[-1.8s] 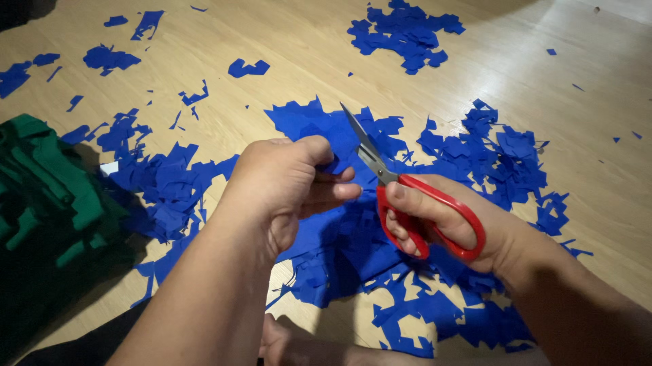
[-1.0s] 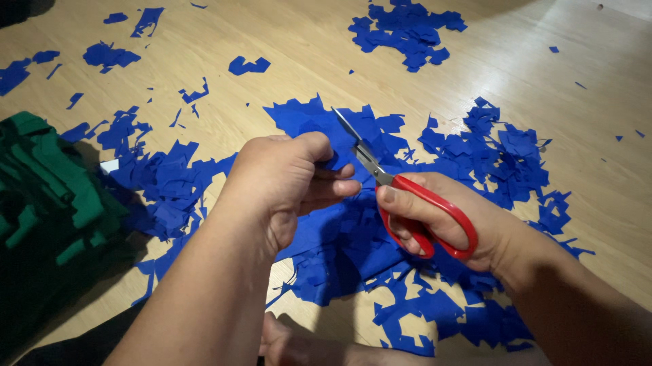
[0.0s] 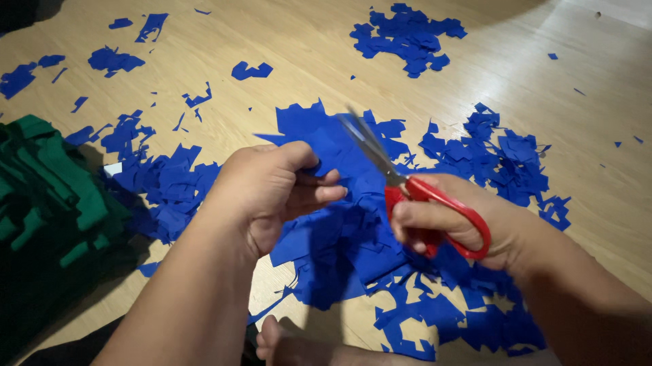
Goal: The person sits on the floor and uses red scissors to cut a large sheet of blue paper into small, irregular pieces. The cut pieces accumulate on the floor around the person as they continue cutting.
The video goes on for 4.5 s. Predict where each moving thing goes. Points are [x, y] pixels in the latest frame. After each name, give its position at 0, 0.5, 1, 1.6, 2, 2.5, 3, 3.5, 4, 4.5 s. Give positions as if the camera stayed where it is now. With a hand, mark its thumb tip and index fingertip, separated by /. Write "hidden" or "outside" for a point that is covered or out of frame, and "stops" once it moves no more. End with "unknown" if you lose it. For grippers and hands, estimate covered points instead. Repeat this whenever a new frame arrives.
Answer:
red-handled scissors: [400, 185] [399, 144] [402, 133] [382, 147] [396, 230] [390, 220] [390, 216] [384, 212] [377, 199] [378, 197]
small blue paper piece: [318, 153] [356, 196] [347, 174] [315, 153] [305, 137] [317, 141] [322, 141] [320, 131] [335, 135] [338, 140]
left hand: [312, 163]/[311, 162] [350, 200]/[332, 198] [331, 147]/[337, 166] [305, 160]/[300, 165] [294, 144]/[285, 149] [310, 144]/[303, 147] [316, 142]/[314, 147] [309, 136]/[300, 152] [326, 145]/[317, 152] [328, 142]/[318, 156]
right hand: [390, 214]/[401, 235] [368, 183]/[384, 184] [361, 169]/[387, 163] [341, 188]/[365, 179] [380, 253]/[403, 261] [370, 239]/[398, 251] [366, 240]/[399, 247] [358, 228]/[393, 252] [356, 207]/[374, 232] [359, 206]/[376, 232]

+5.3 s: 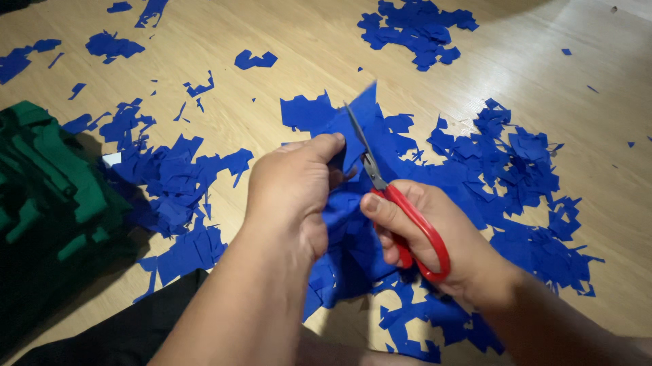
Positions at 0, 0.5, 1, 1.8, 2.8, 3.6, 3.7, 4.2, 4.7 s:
red-handled scissors: [385, 190] [381, 186] [383, 181] [383, 172] [406, 193] [395, 195] [393, 194] [395, 193] [407, 189]
small blue paper piece: [354, 128] [365, 130] [368, 125] [365, 113] [334, 124] [341, 134] stops
left hand: [342, 135]/[333, 151] [357, 143]/[356, 149] [361, 140]/[362, 151] [363, 129]/[356, 154] [321, 125]/[314, 139] [327, 142]/[318, 151] [327, 141]/[324, 148] [327, 139]/[323, 143] [331, 135]/[322, 142]
right hand: [362, 198]/[383, 229] [360, 187]/[374, 224] [365, 182]/[378, 221] [361, 172]/[371, 208] [390, 206]/[412, 240] [373, 208]/[400, 233] [371, 209]/[399, 233] [374, 205]/[397, 230] [399, 205]/[420, 245]

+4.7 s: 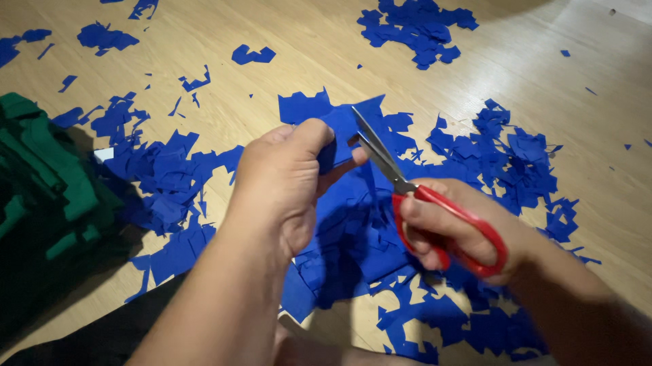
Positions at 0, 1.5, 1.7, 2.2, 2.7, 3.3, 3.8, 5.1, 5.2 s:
red-handled scissors: [410, 190] [395, 139] [399, 132] [396, 156] [422, 216] [416, 220] [415, 219] [406, 218] [403, 219]
small blue paper piece: [344, 129] [352, 193] [344, 174] [332, 168] [328, 164] [328, 162] [330, 162] [346, 170] [346, 170]
left hand: [333, 134]/[324, 140] [357, 179]/[342, 184] [315, 158]/[328, 171] [329, 172]/[321, 185] [323, 165]/[305, 177] [321, 163]/[314, 168] [324, 161]/[316, 173] [338, 166]/[329, 181] [336, 167]/[328, 182]
right hand: [401, 206]/[421, 247] [365, 185]/[385, 172] [362, 175]/[390, 167] [365, 182]/[394, 190] [407, 242]/[432, 246] [395, 248]/[431, 244] [395, 244]/[427, 248] [380, 236]/[416, 250] [378, 236]/[413, 253]

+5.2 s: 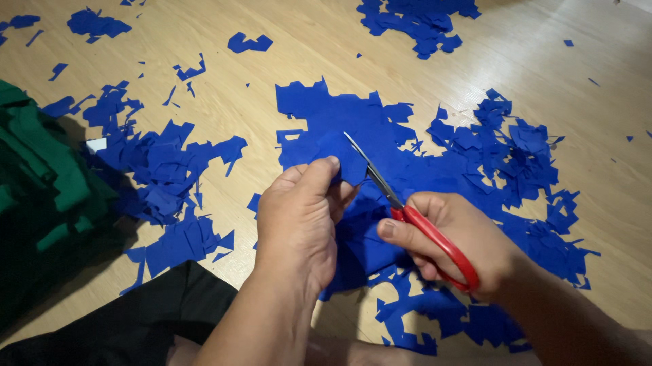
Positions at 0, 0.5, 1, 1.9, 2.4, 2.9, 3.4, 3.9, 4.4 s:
red-handled scissors: [401, 209] [392, 209] [410, 166] [417, 116] [415, 138] [411, 154] [407, 169] [410, 210] [438, 149]
small blue paper piece: [343, 160] [347, 161] [334, 159] [353, 167] [360, 190] [361, 196] [357, 209] [381, 239] [356, 184]
left hand: [334, 156]/[325, 172] [340, 160]/[331, 175] [329, 164]/[314, 172] [331, 173]/[333, 167] [346, 194]/[340, 186] [347, 203]/[343, 198] [350, 215]/[353, 212] [377, 249]/[373, 244] [357, 195]/[333, 172]
right hand: [376, 227]/[411, 244] [363, 224]/[401, 243] [375, 193]/[397, 201] [370, 161]/[401, 158] [380, 179]/[407, 164] [376, 191]/[402, 177] [376, 209]/[408, 194] [403, 243]/[423, 228] [411, 168]/[423, 158]

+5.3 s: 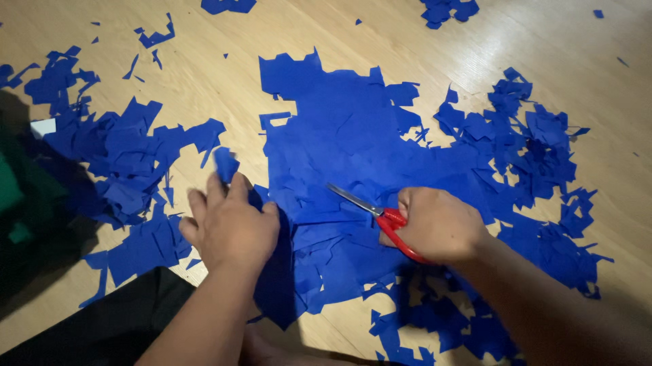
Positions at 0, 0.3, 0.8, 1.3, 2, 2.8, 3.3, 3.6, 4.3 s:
red-handled scissors: [383, 216] [396, 220] [433, 205] [445, 191] [520, 144] [413, 121] [416, 137] [372, 196] [470, 147]
large blue paper sheet: [362, 173] [365, 178] [396, 179] [352, 184] stops
left hand: [271, 206]/[246, 183] [291, 218]/[258, 193] [321, 256]/[307, 210] [350, 284]/[333, 239] [357, 283]/[344, 238] [360, 289]/[351, 244] [356, 271]/[351, 249] [366, 199]/[374, 230] [333, 150]/[321, 154]
right hand: [382, 238]/[407, 231] [402, 242]/[421, 234] [448, 225]/[462, 215] [448, 221]/[466, 214] [506, 175]/[529, 165] [427, 142]/[434, 117] [422, 141]/[437, 148] [371, 215]/[392, 218] [404, 189]/[450, 174]

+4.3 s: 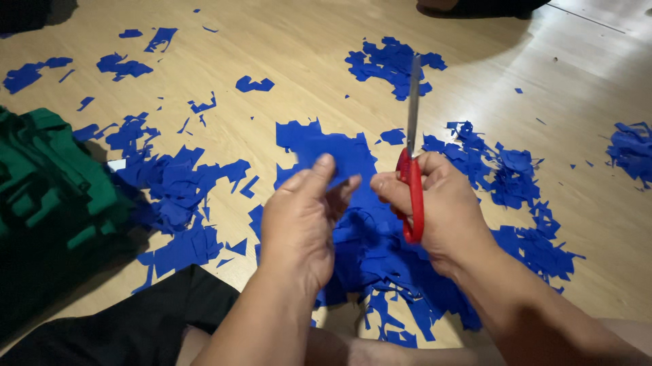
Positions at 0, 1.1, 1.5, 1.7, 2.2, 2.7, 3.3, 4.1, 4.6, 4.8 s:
red-handled scissors: [411, 155] [453, 209] [383, 227] [363, 242] [447, 183] [421, 187] [404, 186] [375, 193] [407, 197] [454, 168]
small blue paper piece: [339, 161] [327, 247] [320, 241] [299, 241] [291, 241] [316, 232] [332, 223] [324, 227] [357, 206] [345, 220]
large blue paper sheet: [357, 208] [359, 212] [360, 203] [360, 200] [362, 185] [356, 188] [359, 181] [348, 189] [369, 166] [391, 150]
left hand: [330, 155]/[322, 164] [327, 254]/[308, 279] [319, 247]/[309, 273] [296, 246]/[304, 261] [290, 239]/[298, 247] [312, 237]/[303, 239] [325, 236]/[322, 237] [321, 236]/[318, 251] [356, 209]/[340, 211] [343, 228]/[349, 228]
right hand: [374, 182]/[403, 173] [448, 225]/[466, 233] [387, 245]/[394, 226] [365, 253]/[379, 247] [401, 208]/[420, 203] [409, 206]/[430, 198] [382, 185]/[383, 193] [352, 205]/[369, 209] [398, 224]/[409, 211] [434, 190]/[452, 185]

